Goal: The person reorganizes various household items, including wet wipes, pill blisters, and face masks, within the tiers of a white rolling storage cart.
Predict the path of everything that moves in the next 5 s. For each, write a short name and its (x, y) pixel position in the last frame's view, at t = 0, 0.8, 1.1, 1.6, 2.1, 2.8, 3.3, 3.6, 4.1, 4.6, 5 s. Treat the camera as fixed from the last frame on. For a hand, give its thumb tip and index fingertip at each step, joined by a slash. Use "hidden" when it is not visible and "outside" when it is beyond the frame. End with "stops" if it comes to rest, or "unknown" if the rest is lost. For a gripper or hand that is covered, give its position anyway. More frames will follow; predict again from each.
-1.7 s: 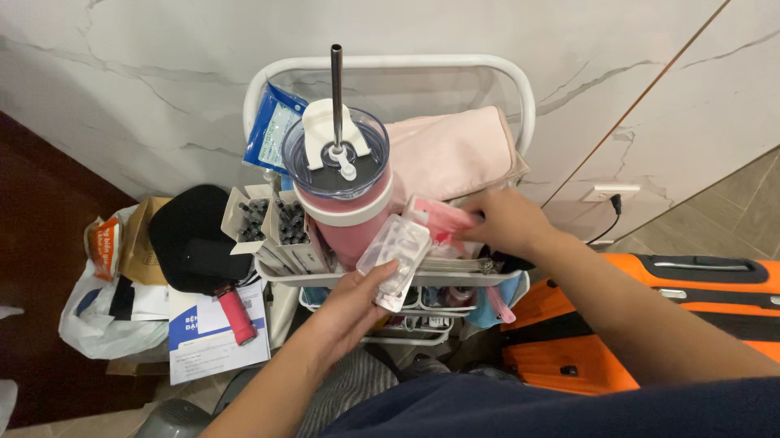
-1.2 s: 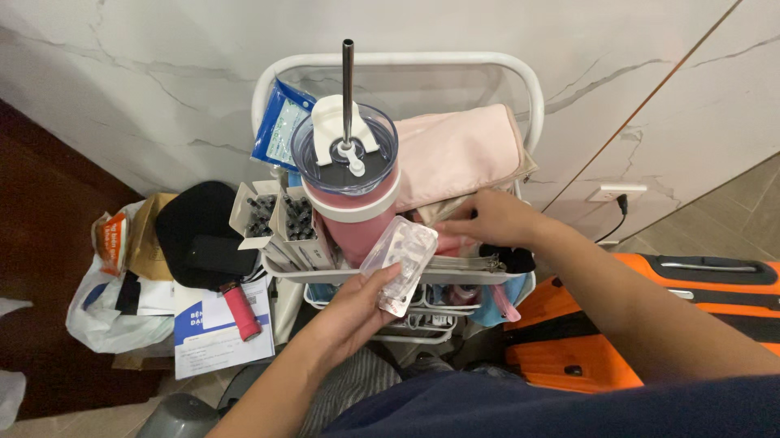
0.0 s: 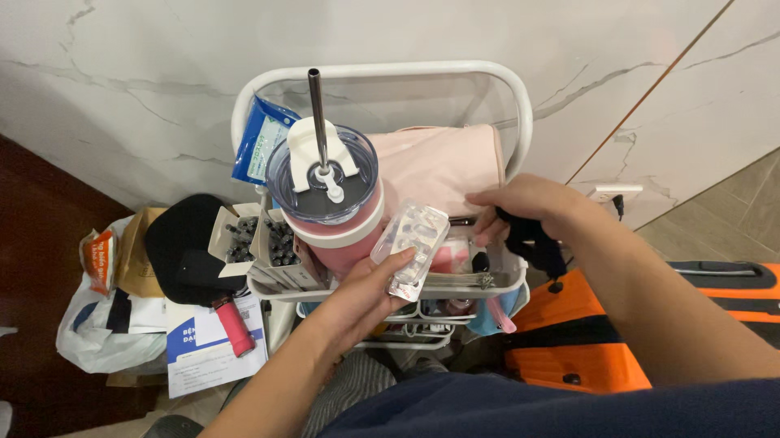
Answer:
silver pill blister packs: (417, 253) (426, 247) (424, 248) (424, 257) (431, 247) (440, 160) (442, 111) (422, 122) (439, 129) (481, 182) (403, 137)
small clear plastic box: (405, 240) (414, 228) (412, 231) (414, 237) (421, 226) (438, 134) (447, 97) (430, 111) (448, 139) (471, 188) (394, 149)
black face mask: (534, 243) (479, 193) (527, 226) (413, 143) (395, 137) stops
pale pink zip pouch: (439, 168) (430, 149) (439, 167) (440, 178) (440, 178) (457, 180) (459, 172) (455, 177) stops
left hand: (411, 248)/(431, 247) (418, 242)/(438, 242) (416, 241)/(434, 239) (419, 248)/(435, 246) (425, 239)/(443, 235) (451, 147)/(453, 148) (457, 103)/(455, 117) (443, 120)/(426, 133) (458, 160)/(435, 152) (492, 213)/(438, 187) (463, 199)/(412, 142)
right hand: (469, 196)/(480, 222) (483, 144)/(468, 150) (502, 177)/(511, 175) (429, 122)/(420, 105) (441, 123)/(447, 107) (453, 126)/(470, 131) (473, 117)/(477, 110) (473, 125)/(467, 122) (467, 142)/(456, 92) (469, 195)/(459, 169) (390, 149)/(414, 122)

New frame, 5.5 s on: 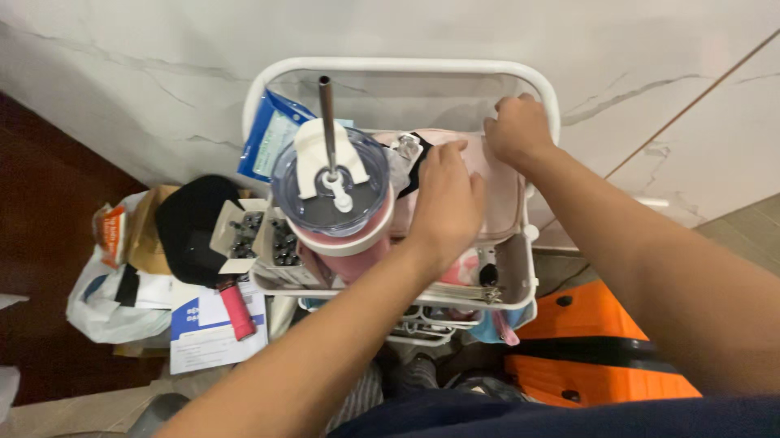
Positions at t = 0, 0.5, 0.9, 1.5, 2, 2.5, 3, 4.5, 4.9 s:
pale pink zip pouch: (469, 185) (479, 190) (477, 192) (480, 187) (483, 195) (477, 190) (484, 192) (469, 184) (475, 186)
left hand: (478, 177)/(462, 141) (485, 141)/(491, 127) (474, 144)/(480, 138) (477, 144)/(478, 127) (483, 147)/(494, 144) (487, 130)/(491, 128) (493, 135)/(495, 135) (505, 245)/(529, 180) (502, 245)/(533, 186)
right hand: (477, 121)/(493, 115) (501, 137)/(507, 134) (495, 131)/(507, 133) (514, 142)/(520, 147) (521, 164)/(514, 155) (510, 145)/(505, 141) (528, 178)/(529, 175) (529, 201)/(540, 206) (535, 200)/(537, 217)

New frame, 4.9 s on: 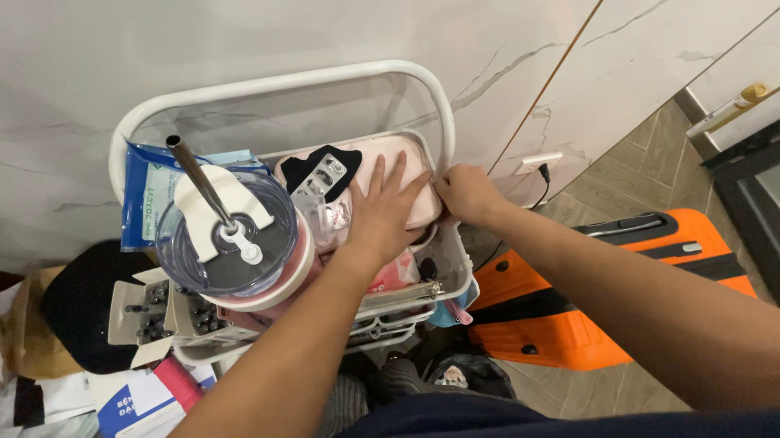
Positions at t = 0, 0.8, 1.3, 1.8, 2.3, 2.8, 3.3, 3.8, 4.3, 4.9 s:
silver pill blister packs: (324, 185) (324, 185) (324, 185) (324, 185) (324, 185) (324, 185) (310, 173) (326, 178) (344, 184) (384, 238)
small clear plastic box: (324, 220) (324, 220) (324, 220) (324, 220) (324, 220) (316, 186) (308, 150) (288, 168) (346, 147) (415, 247)
black face mask: (322, 172) (322, 172) (322, 172) (322, 172) (322, 172) (322, 172) (307, 190) (327, 197) (354, 199) (348, 294)
pale pink zip pouch: (375, 185) (383, 186) (385, 183) (382, 178) (376, 173) (381, 189) (370, 206) (379, 206) (387, 207) (380, 214)
left hand: (418, 236)/(429, 172) (402, 231)/(439, 186) (416, 241)/(430, 181) (406, 207)/(413, 178) (399, 186)/(387, 170) (382, 262)/(373, 259) (370, 249)/(360, 238) (376, 249)/(363, 243) (375, 230)/(370, 229) (376, 234)/(374, 223)
right hand: (438, 183)/(445, 198) (449, 212)/(459, 217) (437, 245)/(440, 242) (416, 232)/(425, 236) (403, 211)/(413, 211) (327, 213)/(350, 199) (319, 172)/(352, 162) (312, 181)/(328, 168) (353, 162)/(368, 148) (430, 207)/(416, 193)

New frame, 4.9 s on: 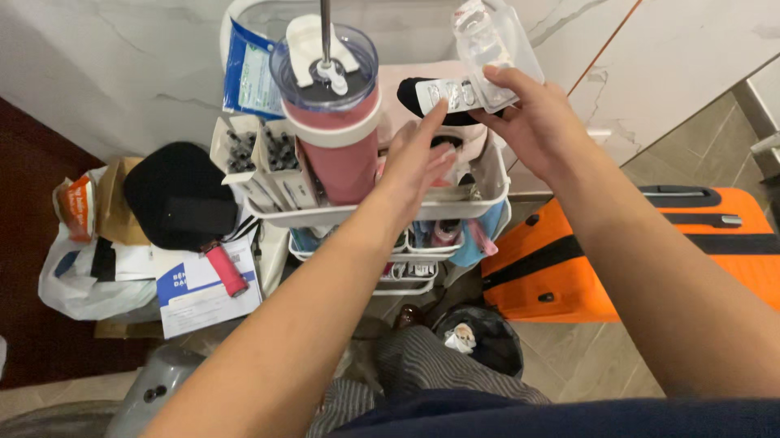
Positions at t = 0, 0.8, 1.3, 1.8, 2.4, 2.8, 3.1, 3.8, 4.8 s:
silver pill blister packs: (453, 94) (355, 387) (373, 336) (324, 341) (325, 362) (334, 373) (353, 383) (378, 385) (324, 281)
small clear plastic box: (497, 49) (383, 395) (409, 360) (352, 367) (345, 387) (355, 403) (383, 401) (400, 385) (339, 283)
black face mask: (429, 102) (373, 433) (400, 396) (345, 400) (324, 413) (347, 435) outside (413, 421) (336, 320)
white rolling storage cart: (372, 170) (372, 170) (372, 170) (372, 170) (372, 170) (372, 170) (372, 170) (395, 166) (382, 208)
left hand: (439, 111)/(430, 122) (347, 374)/(362, 349) (393, 353)/(377, 315) (352, 352)/(352, 326) (342, 354)/(352, 333) (350, 369)/(362, 349) (368, 370)/(376, 351) (374, 365)/(383, 348) (328, 263)/(344, 259)
right hand: (496, 76)/(482, 75) (390, 394)/(389, 369) (410, 369)/(409, 331) (358, 382)/(375, 324) (354, 401)/(375, 338) (367, 416)/(378, 359) (426, 344)/(419, 320) (476, 208)/(484, 151) (469, 235)/(470, 225)

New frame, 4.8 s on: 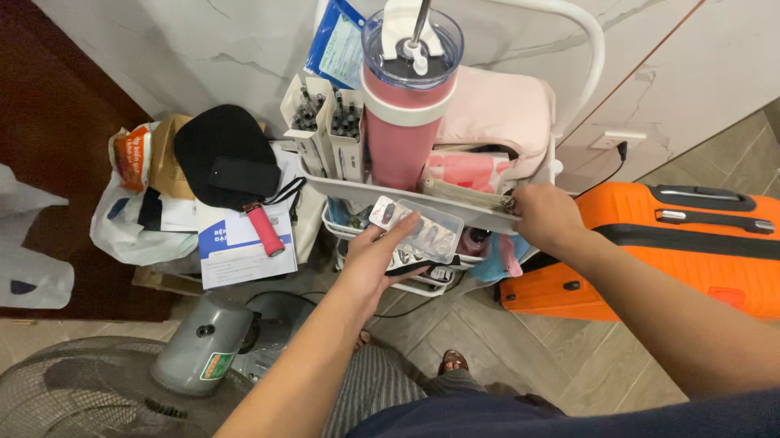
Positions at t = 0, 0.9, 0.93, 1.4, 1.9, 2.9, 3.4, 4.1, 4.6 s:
silver pill blister packs: (406, 234) (422, 264) (425, 268) (446, 315) (331, 356) outside outside outside (166, 433)
small clear plastic box: (427, 232) (442, 258) (446, 261) (470, 306) (359, 346) outside outside outside (194, 423)
black face mask: (417, 266) (434, 298) (438, 302) (464, 353) (357, 396) outside outside outside outside
white rolling storage cart: (429, 195) (448, 208) (450, 209) (471, 213) (449, 214) stops
left hand: (411, 219)/(417, 222) (428, 248)/(430, 248) (431, 252)/(433, 251) (451, 305)/(452, 295) (325, 349)/(347, 335) outside outside outside outside/(185, 406)
right hand: (520, 222)/(521, 213) (539, 256)/(537, 251) (541, 257)/(538, 251) (542, 278)/(552, 263) (394, 307)/(374, 306) outside outside outside/(210, 433) (187, 389)/(209, 390)

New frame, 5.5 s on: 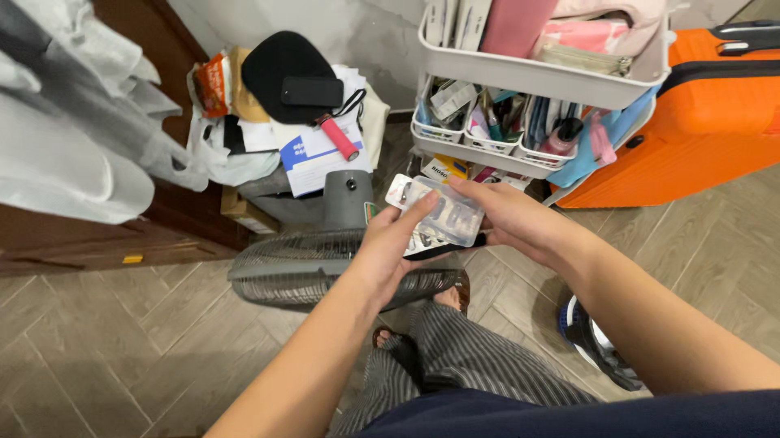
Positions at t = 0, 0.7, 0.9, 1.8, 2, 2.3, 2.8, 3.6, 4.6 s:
silver pill blister packs: (422, 213) (529, 193) (539, 183) (554, 176) (573, 192) (550, 204) (498, 181) (543, 141) (615, 105)
small clear plastic box: (445, 211) (552, 195) (563, 189) (577, 164) (593, 175) (576, 176) (507, 161) hidden (627, 109)
black face mask: (439, 249) (542, 230) (550, 222) (557, 207) (584, 221) (564, 226) (504, 194) (546, 156) (619, 130)
left hand: (429, 199)/(439, 201) (543, 178)/(540, 184) (556, 171)/(550, 174) (563, 173)/(555, 168) (574, 179)/(571, 182) (549, 192)/(544, 191) (497, 178)/(490, 175) (539, 140)/(535, 133) (609, 96)/(603, 97)
right hand: (458, 181)/(440, 199) (560, 197)/(544, 187) (569, 192)/(554, 179) (589, 171)/(562, 169) (615, 176)/(586, 182) (594, 177)/(572, 189) (515, 168)/(511, 167) (582, 119)/(597, 110) (635, 119)/(635, 96)

